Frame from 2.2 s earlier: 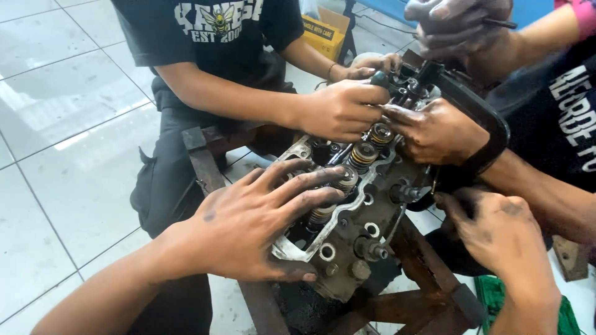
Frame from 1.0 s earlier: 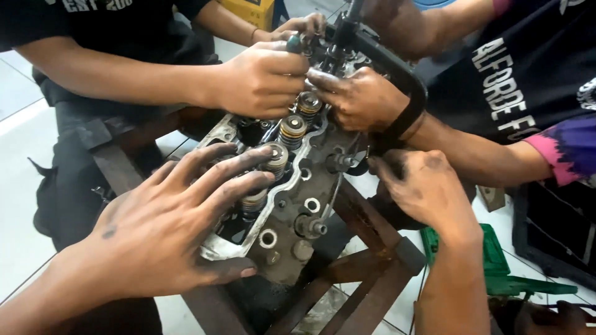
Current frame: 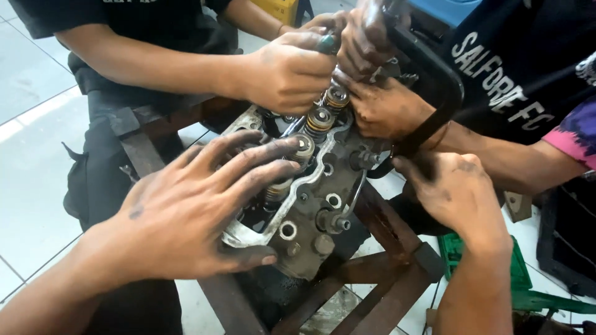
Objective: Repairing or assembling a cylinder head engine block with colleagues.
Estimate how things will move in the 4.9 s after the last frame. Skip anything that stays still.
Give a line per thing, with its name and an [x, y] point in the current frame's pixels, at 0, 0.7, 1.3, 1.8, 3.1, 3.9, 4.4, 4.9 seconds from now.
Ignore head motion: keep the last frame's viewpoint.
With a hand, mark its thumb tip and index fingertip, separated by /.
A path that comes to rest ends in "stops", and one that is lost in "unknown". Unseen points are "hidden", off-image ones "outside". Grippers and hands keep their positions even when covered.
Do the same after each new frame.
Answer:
left hand: [273, 265]/[291, 162] [261, 273]/[290, 168] [266, 273]/[292, 168] [266, 267]/[292, 167] [264, 267]/[287, 168] [270, 263]/[295, 165] [271, 258]/[293, 162] [274, 259]/[295, 162]
right hand: [398, 161]/[418, 172] [390, 165]/[403, 182] [399, 173]/[392, 168] [392, 167]/[405, 177] [389, 165]/[403, 169] [381, 176]/[388, 153] stops

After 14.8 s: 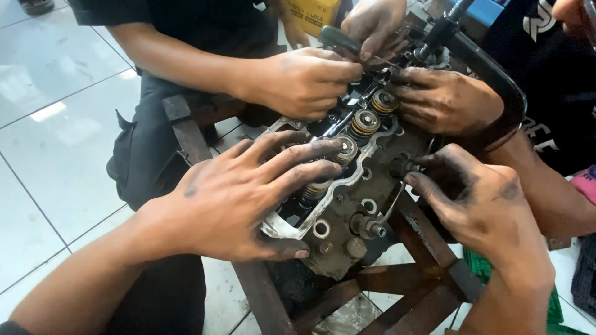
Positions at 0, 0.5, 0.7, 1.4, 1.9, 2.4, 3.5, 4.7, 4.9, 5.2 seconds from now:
left hand: [299, 258]/[337, 164] [297, 256]/[335, 163] [295, 257]/[331, 164] [291, 260]/[328, 164] [294, 263]/[331, 165] [295, 264]/[328, 167] [297, 264]/[334, 165] [296, 265]/[327, 169] [300, 267]/[331, 170] [299, 274]/[334, 175]
right hand: [413, 181]/[429, 166] [412, 182]/[426, 168] [411, 181]/[425, 167] [409, 180]/[420, 162] [407, 180]/[417, 163] [412, 180]/[421, 163] [417, 183]/[424, 164] [419, 180]/[425, 163] [415, 180]/[426, 162] [419, 181]/[431, 168]

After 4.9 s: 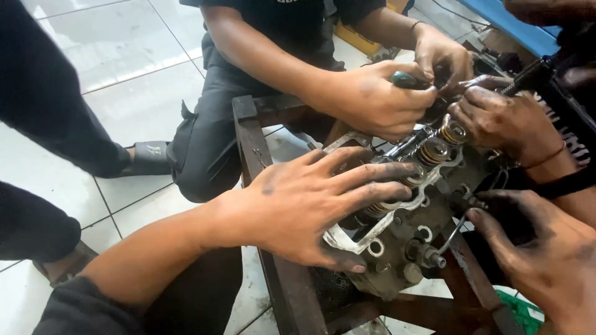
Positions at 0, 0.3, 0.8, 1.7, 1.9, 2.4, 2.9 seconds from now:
left hand: [357, 276]/[404, 188] [356, 283]/[407, 193] [359, 281]/[409, 194] [357, 276]/[414, 190] [356, 274]/[415, 188] [369, 275]/[424, 195] [365, 271]/[418, 189]
right hand: [475, 214]/[489, 198] [478, 215]/[493, 205] [478, 219]/[493, 208] [479, 222]/[496, 213] [485, 220]/[503, 211] [495, 227]/[520, 218] [486, 226]/[514, 209]

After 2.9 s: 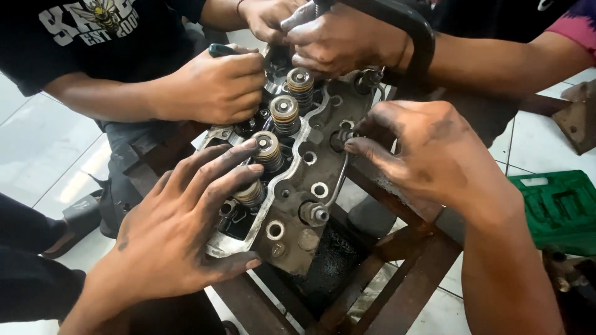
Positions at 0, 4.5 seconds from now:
left hand: [260, 263]/[255, 162] [249, 269]/[260, 173]

